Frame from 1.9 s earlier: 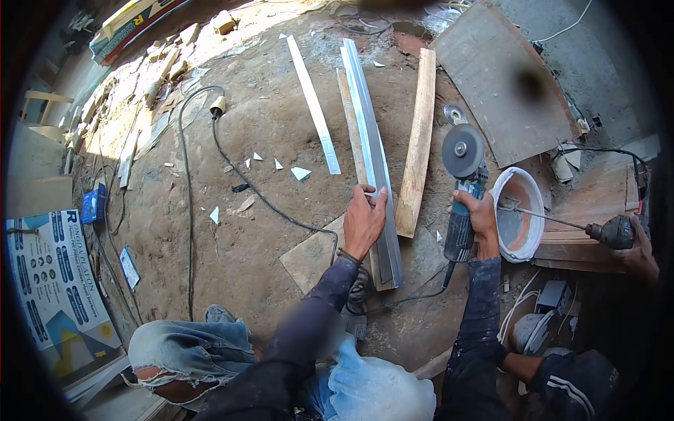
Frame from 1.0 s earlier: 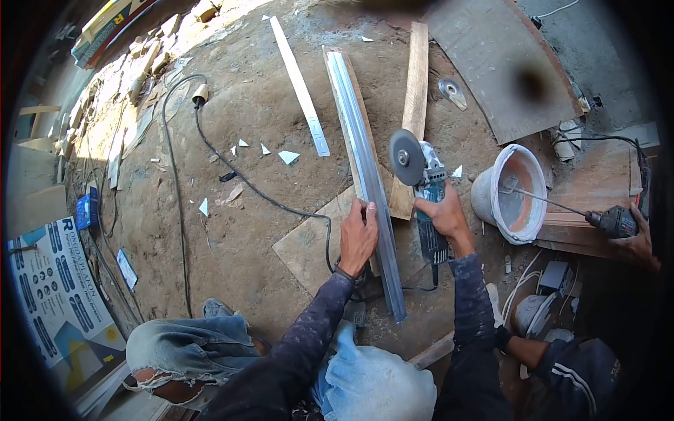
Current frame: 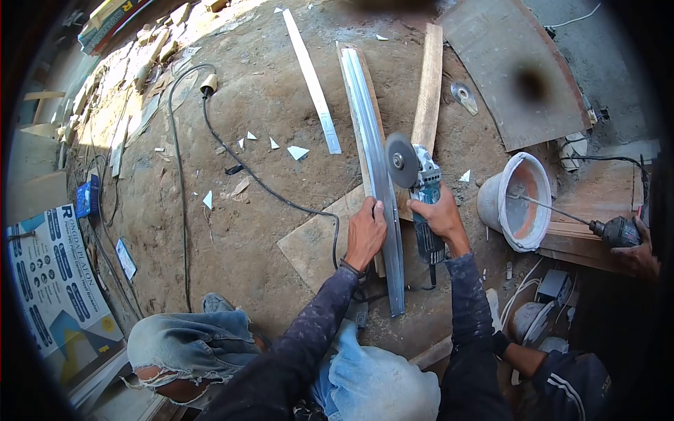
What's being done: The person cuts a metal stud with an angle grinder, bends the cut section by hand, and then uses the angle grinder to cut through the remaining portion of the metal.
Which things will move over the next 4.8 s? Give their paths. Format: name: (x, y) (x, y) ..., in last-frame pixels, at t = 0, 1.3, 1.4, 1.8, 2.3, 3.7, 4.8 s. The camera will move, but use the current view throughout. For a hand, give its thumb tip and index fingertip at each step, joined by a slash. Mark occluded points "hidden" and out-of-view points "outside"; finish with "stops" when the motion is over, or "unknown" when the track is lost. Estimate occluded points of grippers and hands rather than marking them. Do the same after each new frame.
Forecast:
teal angle grinder: (424, 194) (424, 192) (424, 192) (424, 189) (424, 185) (420, 172) (418, 159)
right hand: (410, 199)/(419, 183) (410, 197)/(419, 181) (410, 196)/(418, 180) (409, 193)/(417, 178) (409, 189)/(416, 175) (405, 177)/(414, 163) (403, 162)/(411, 151)

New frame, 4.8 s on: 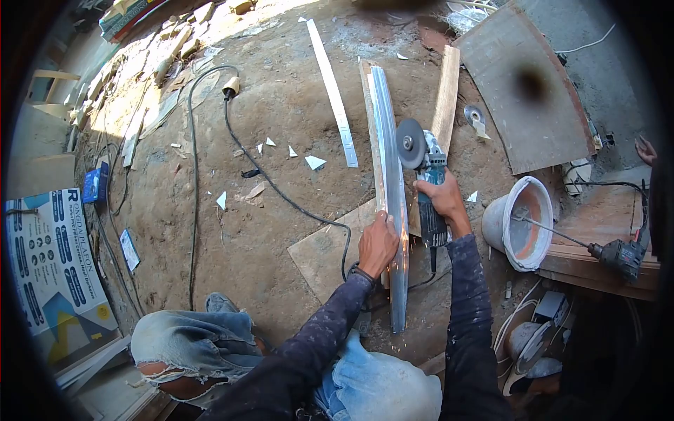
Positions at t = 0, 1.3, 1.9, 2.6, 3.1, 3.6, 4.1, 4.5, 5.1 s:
teal angle grinder: (431, 178) (433, 200) (432, 198) (431, 193) (430, 190) (429, 186) (429, 181) (428, 176) (427, 167)
silver metal stud channel: (395, 195) (398, 214) stops
left hand: (390, 215)/(386, 221) (393, 197)/(386, 205) stops
right hand: (417, 180)/(424, 170) (421, 204)/(429, 189) (419, 201)/(428, 188) (417, 196)/(428, 183) (416, 194)/(426, 179) (415, 191)/(425, 177) (415, 186)/(424, 173) (414, 180)/(423, 169) (413, 172)/(421, 161)

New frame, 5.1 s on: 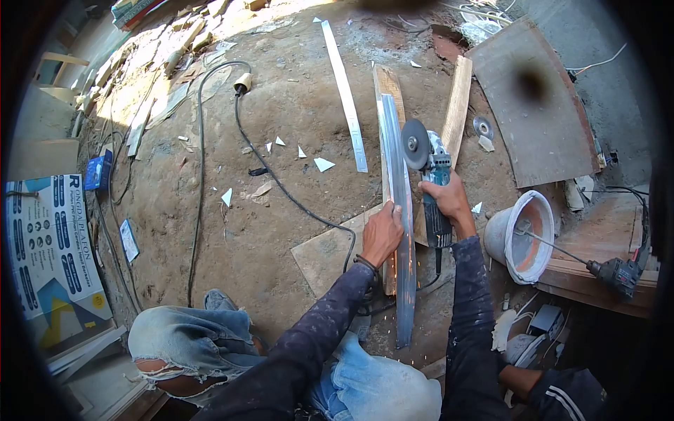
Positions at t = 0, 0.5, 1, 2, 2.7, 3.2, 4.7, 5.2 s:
teal angle grinder: (436, 177) (435, 171) (439, 167) (447, 201) (439, 206) (439, 207) (437, 198) (437, 192)
silver metal stud channel: (403, 218) (403, 217) (403, 219) (406, 248) stops
right hand: (422, 180)/(430, 170) (421, 174)/(428, 164) (425, 167)/(432, 158) (435, 201)/(442, 190) (426, 208)/(437, 194) (425, 209)/(436, 194) (424, 200)/(433, 187) (424, 194)/(433, 179)

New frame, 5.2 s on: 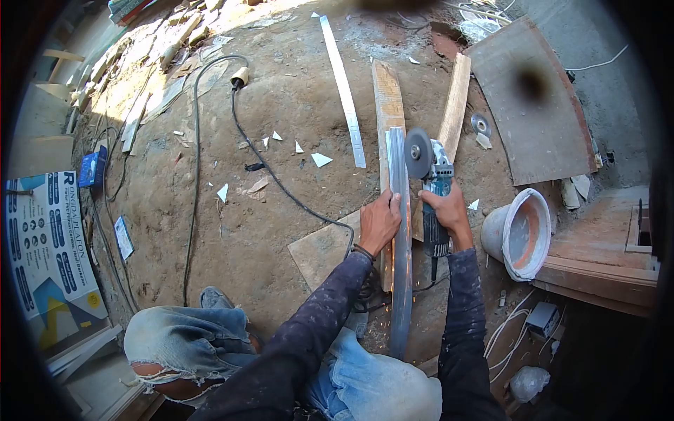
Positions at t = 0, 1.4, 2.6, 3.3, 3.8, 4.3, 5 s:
teal angle grinder: (436, 188) (435, 173) (440, 173) (476, 219) (474, 210) (471, 218) (464, 228)
silver metal stud channel: (402, 243) (401, 243) (402, 244) (389, 243) stops
thin silver metal strip: hidden hidden hidden (365, 214) (138, 151) outside (347, 88)
left hand: (398, 193)/(391, 199) (397, 195)/(393, 198) (396, 193)/(392, 197) (361, 177)/(368, 193) unknown
right hand: (423, 190)/(431, 176) (421, 175)/(428, 165) (428, 174)/(435, 167) (485, 203)/(464, 200) (481, 199)/(460, 196) (478, 206)/(460, 205) (471, 219)/(453, 214)

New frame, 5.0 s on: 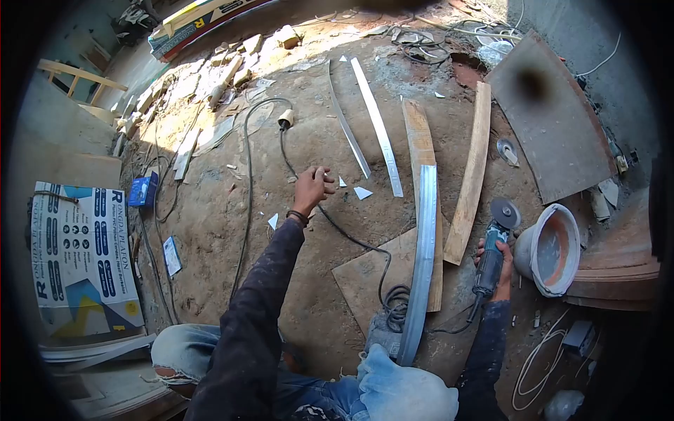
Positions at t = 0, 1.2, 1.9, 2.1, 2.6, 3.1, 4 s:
teal angle grinder: (494, 248) (493, 262) (492, 269) (491, 272) (496, 270) stops
silver metal stud channel: (424, 265) (424, 265) (423, 268) (422, 260) (388, 213) (411, 198) (425, 200)
left hand: (322, 161)/(327, 169) (351, 181)/(356, 192) (441, 274)/(421, 273) (429, 267)/(413, 267) (380, 195)/(390, 204) (410, 165)/(413, 172) (419, 174)/(421, 176)
right hand: (499, 239)/(483, 236) (500, 254)/(484, 249) (497, 261)/(482, 255) (497, 265)/(482, 259) (502, 265)/(486, 258) stops

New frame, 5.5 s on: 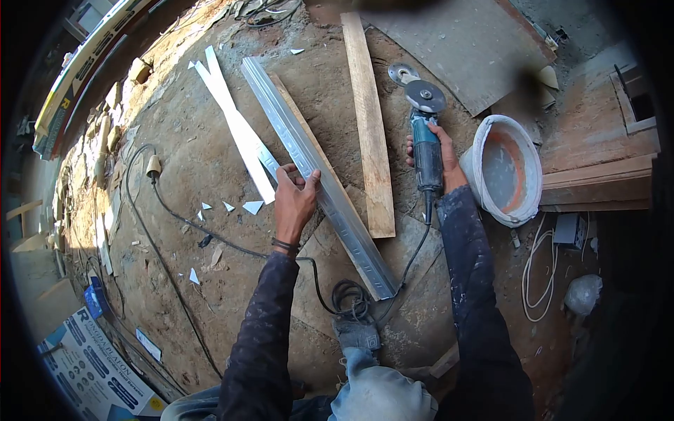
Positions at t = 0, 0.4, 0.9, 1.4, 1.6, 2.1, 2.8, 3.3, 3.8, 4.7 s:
teal angle grinder: (425, 137) (425, 143) (425, 140) (425, 140) (426, 141) (425, 142) (416, 169) stops
silver metal stud channel: (321, 177) (321, 182) (320, 181) (312, 177) (307, 190) (256, 218) (277, 199) (229, 148) (180, 130) (291, 194)
left hand: (317, 168)/(292, 166) (322, 173)/(294, 170) (309, 163)/(304, 160) (293, 160)/(300, 158) (281, 164)/(294, 160) (229, 175)/(257, 160) (269, 189)/(276, 190) (241, 226)/(228, 197) (133, 236)/(58, 215) (310, 250)/(303, 229)
right hand: (432, 119)/(409, 132) (411, 151)/(421, 156) (411, 150)/(419, 154) (411, 150)/(419, 154) (411, 151)/(420, 155) (409, 149)/(439, 158) (382, 273)/(389, 268) (230, 270)/(119, 190) (296, 230)/(312, 224) (309, 261)/(308, 244)

